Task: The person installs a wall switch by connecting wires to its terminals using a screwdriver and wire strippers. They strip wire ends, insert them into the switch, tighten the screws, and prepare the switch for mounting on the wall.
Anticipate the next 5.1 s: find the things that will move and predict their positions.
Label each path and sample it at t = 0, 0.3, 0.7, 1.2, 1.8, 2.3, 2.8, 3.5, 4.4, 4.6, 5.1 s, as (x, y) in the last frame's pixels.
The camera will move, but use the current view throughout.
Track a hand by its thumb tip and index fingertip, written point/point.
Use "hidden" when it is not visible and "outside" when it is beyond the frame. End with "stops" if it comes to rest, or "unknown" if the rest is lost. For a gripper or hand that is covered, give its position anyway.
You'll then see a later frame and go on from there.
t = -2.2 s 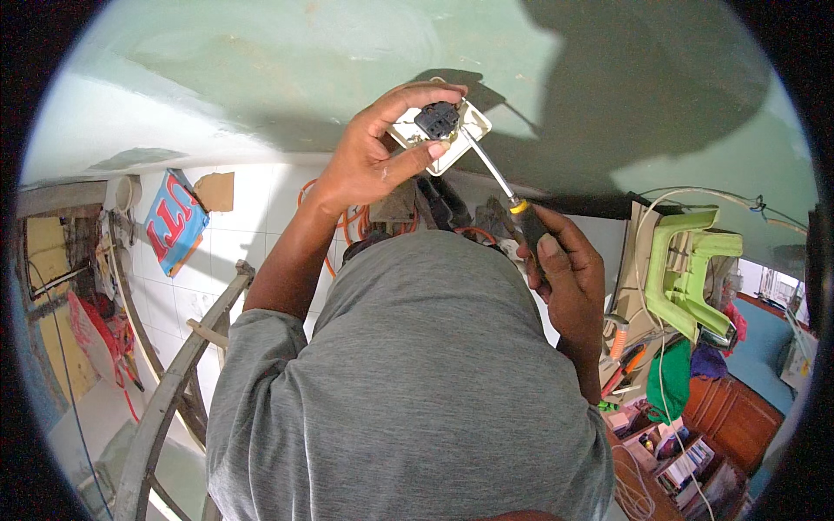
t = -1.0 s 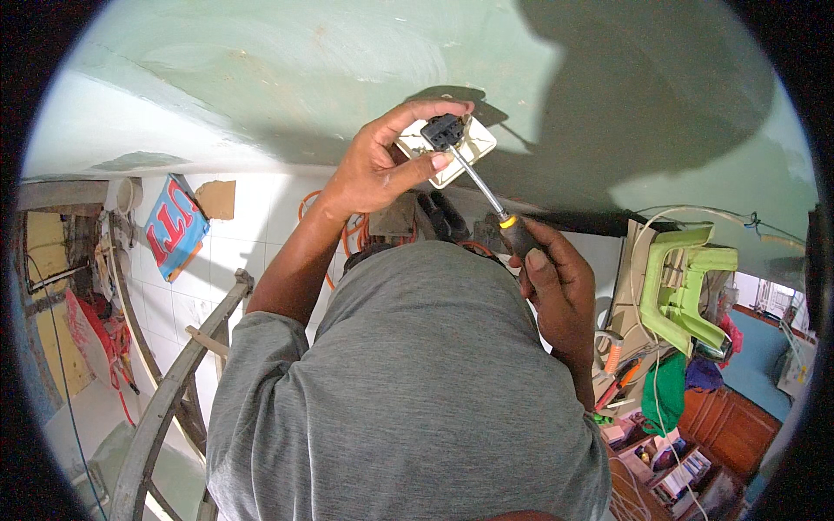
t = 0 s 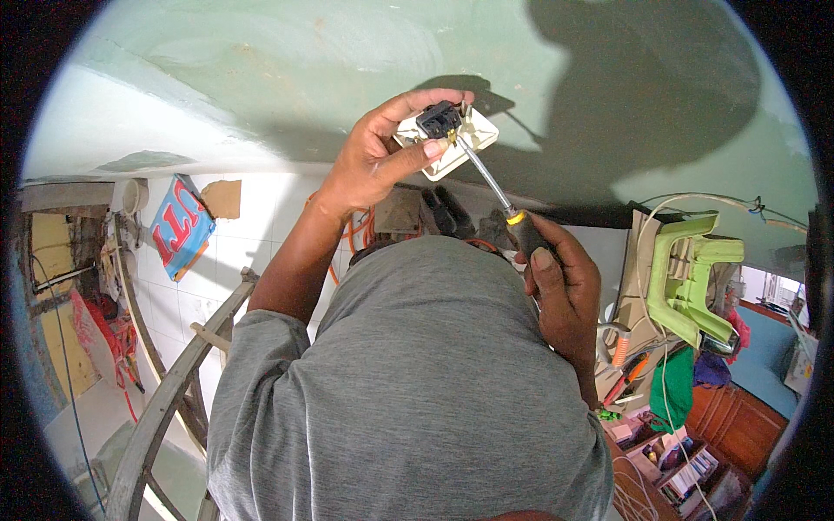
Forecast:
white wall switch with black terminal block: (444, 130) (446, 140) (445, 146) (452, 152) (451, 164) (454, 160) (455, 171) (477, 171) (527, 190) stops
black and yellow screwdriver: (515, 216) (518, 219) (521, 226) (521, 228) (514, 236) (524, 225) (512, 231) (536, 237) (568, 263) stops
left hand: (444, 147)/(460, 98) (447, 161)/(462, 109) (449, 168)/(466, 116) (451, 178)/(476, 130) (445, 188)/(476, 147) (451, 184)/(479, 143) (451, 191)/(478, 150) (468, 191)/(503, 153) (522, 213)/(555, 175) (521, 215)/(558, 176) (516, 212)/(561, 182)
right hand: (538, 252)/(529, 220) (540, 256)/(532, 223) (540, 265)/(535, 232) (538, 266)/(537, 232) (533, 254)/(512, 241) (527, 252)/(545, 212) (518, 256)/(536, 218) (537, 270)/(549, 236) (569, 298)/(585, 264) (569, 291)/(592, 256) (563, 298)/(587, 260)

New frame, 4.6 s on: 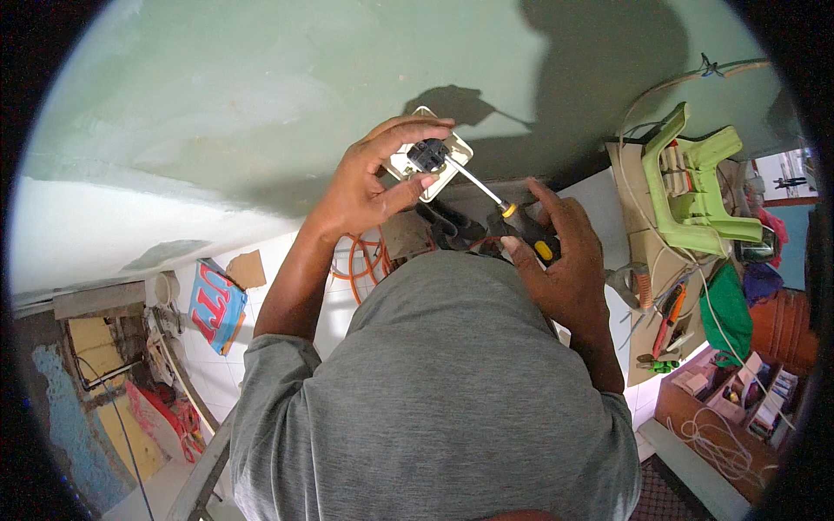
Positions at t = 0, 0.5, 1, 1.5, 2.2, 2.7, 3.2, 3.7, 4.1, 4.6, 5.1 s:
white wall switch with black terminal block: (429, 156) (429, 156) (420, 152) (413, 144) (399, 140) (400, 136) (394, 134) (392, 132) (400, 139) (383, 150) (442, 133)
black and yellow screwdriver: (508, 208) (510, 211) (502, 210) (490, 202) (481, 189) (478, 185) (496, 183) (514, 181) (521, 185) (676, 288) (677, 291)
left hand: (433, 180)/(448, 131) (429, 180)/(449, 135) (424, 177)/(441, 131) (417, 168)/(433, 123) (403, 161)/(416, 119) (402, 158)/(418, 115) (400, 151)/(409, 109) (390, 147)/(404, 103) (400, 155)/(406, 113) (385, 167)/(389, 126) (440, 154)/(461, 105)
right hand: (520, 234)/(529, 190) (520, 244)/(524, 196) (514, 242)/(517, 197) (500, 232)/(503, 189) (485, 218)/(488, 175) (486, 217)/(478, 170) (500, 212)/(501, 171) (516, 205)/(519, 174) (526, 207)/(529, 178) (676, 294)/(683, 288) (671, 289)/(678, 283)

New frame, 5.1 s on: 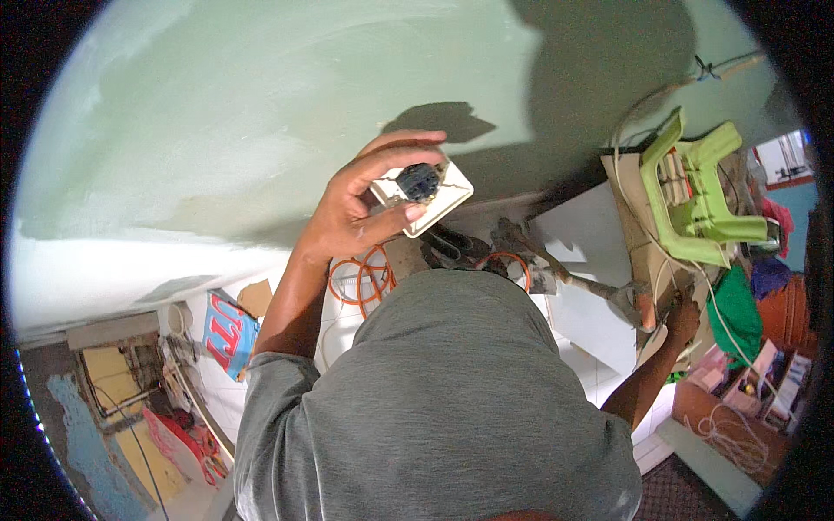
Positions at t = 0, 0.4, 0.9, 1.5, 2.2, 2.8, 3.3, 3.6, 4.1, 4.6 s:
white wall switch with black terminal block: (422, 189) (406, 186) (392, 183) (418, 179) (413, 182) (407, 177) (406, 180) (416, 181) (420, 194) (424, 193)
black and yellow screwdriver: (680, 304) (681, 306) (682, 309) (682, 309) (682, 309) (682, 309) (682, 309) (680, 304) (672, 292) (664, 279)
left hand: (422, 210)/(439, 158) (404, 199)/(408, 150) (390, 193)/(393, 147) (412, 196)/(424, 138) (409, 196)/(418, 144) (402, 191)/(413, 139) (401, 195)/(408, 142) (409, 198)/(420, 143) (423, 215)/(430, 170) (427, 211)/(440, 167)
right hand: (677, 299)/(685, 291) (671, 303)/(681, 291) (676, 379)/(679, 380) (663, 383)/(663, 385) (632, 329)/(630, 329) (649, 336)/(643, 330) (649, 336)/(648, 334) (673, 316)/(687, 306) (670, 305)/(682, 290) (663, 284)/(673, 275)

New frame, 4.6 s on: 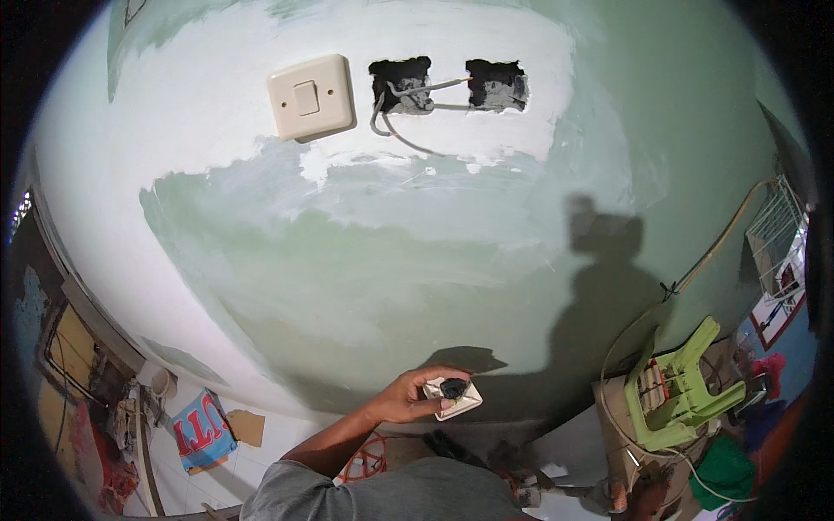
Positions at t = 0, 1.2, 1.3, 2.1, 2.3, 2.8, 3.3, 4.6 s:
white wall switch with black terminal block: (452, 395) (426, 375) (432, 376) (436, 379) (442, 386) (454, 399) (427, 402) (380, 406)
short grey wire with stripped ends: hidden hidden hidden hidden hidden hidden (642, 430) (432, 385)
left hand: (451, 407)/(467, 379) (424, 382)/(431, 352) (428, 383)/(438, 350) (432, 386)/(443, 357) (436, 394)/(448, 367) (454, 411)/(472, 385) (427, 414)/(440, 387) (378, 423)/(392, 388)
right hand: (645, 478)/(656, 469) outside outside outside outside (696, 501)/(702, 490) (653, 425)/(641, 420) (442, 388)/(430, 380)

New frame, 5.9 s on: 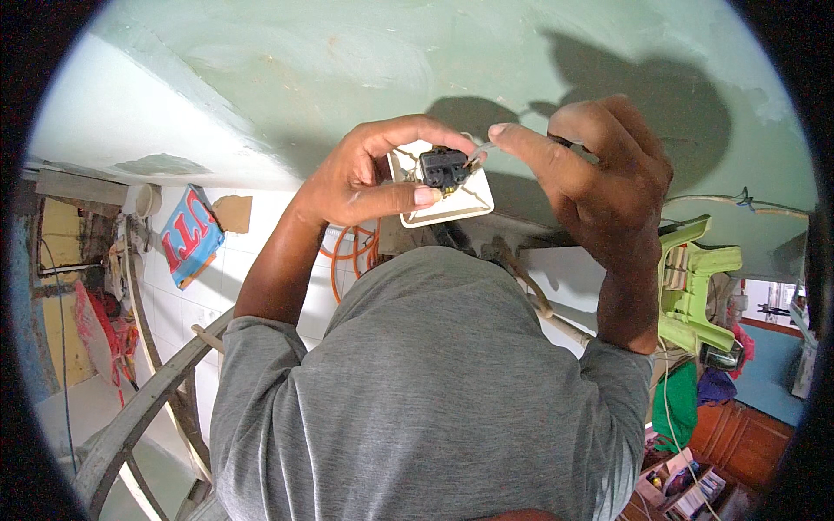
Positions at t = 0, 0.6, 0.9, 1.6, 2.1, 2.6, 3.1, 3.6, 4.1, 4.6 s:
white wall switch with black terminal block: (440, 177) (448, 169) (451, 165) (439, 159) (433, 170) (456, 173) (460, 158) (449, 149) (440, 136) (440, 130)
short grey wire with stripped ends: (534, 143) (538, 134) (546, 118) (533, 122) (531, 139) (562, 150) (560, 167) (546, 156) (535, 141) (530, 135)
left hand: (429, 197)/(470, 149) (445, 186)/(470, 140) (442, 184)/(470, 133) (464, 215)/(448, 122) (458, 213)/(442, 135) (474, 223)/(467, 141) (481, 206)/(470, 126) (475, 197)/(455, 116) (469, 183)/(444, 104) (470, 175)/(443, 96)
right hand: (537, 152)/(509, 141) (529, 152)/(506, 136) (526, 141)/(500, 120) (511, 145)/(488, 118) (505, 158)/(486, 129) (556, 169)/(551, 141) (541, 189)/(535, 162) (529, 175)/(514, 146) (518, 165)/(503, 133) (510, 159)/(502, 132)

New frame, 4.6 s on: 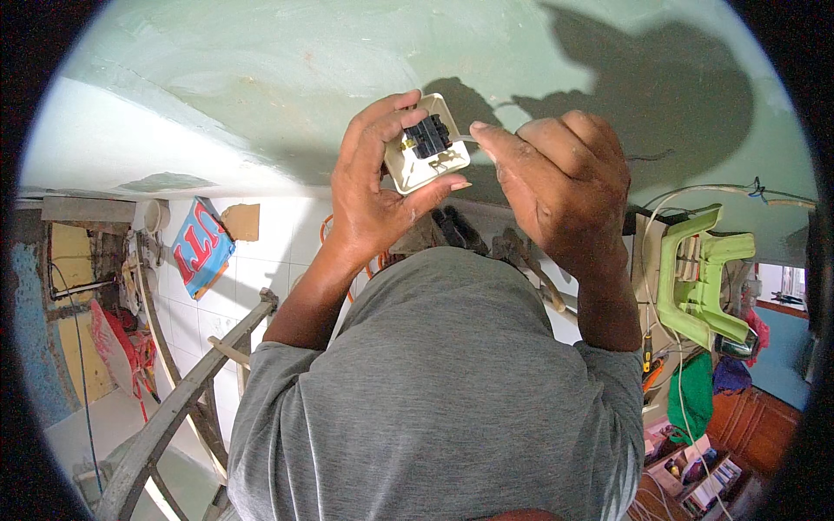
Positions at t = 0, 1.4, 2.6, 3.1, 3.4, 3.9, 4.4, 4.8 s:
white wall switch with black terminal block: (426, 143) (419, 150) (426, 146) (426, 149) (426, 151) (424, 154) (423, 158) (426, 163)
short grey wire with stripped ends: (521, 143) (513, 155) (513, 149) (515, 146) (516, 148) (516, 156) stops
left hand: (463, 187)/(425, 107) (458, 186)/(412, 118) (451, 187)/(424, 114) (454, 190)/(426, 116) (455, 193)/(426, 118) (455, 194)/(422, 120) (455, 194)/(415, 128) (455, 197)/(418, 131)
right hand: (502, 170)/(490, 143) (481, 180)/(479, 149) (487, 178)/(479, 148) (500, 164)/(479, 141) (499, 166)/(479, 142) (500, 175)/(480, 150) (496, 183)/(477, 159) (499, 178)/(485, 158)

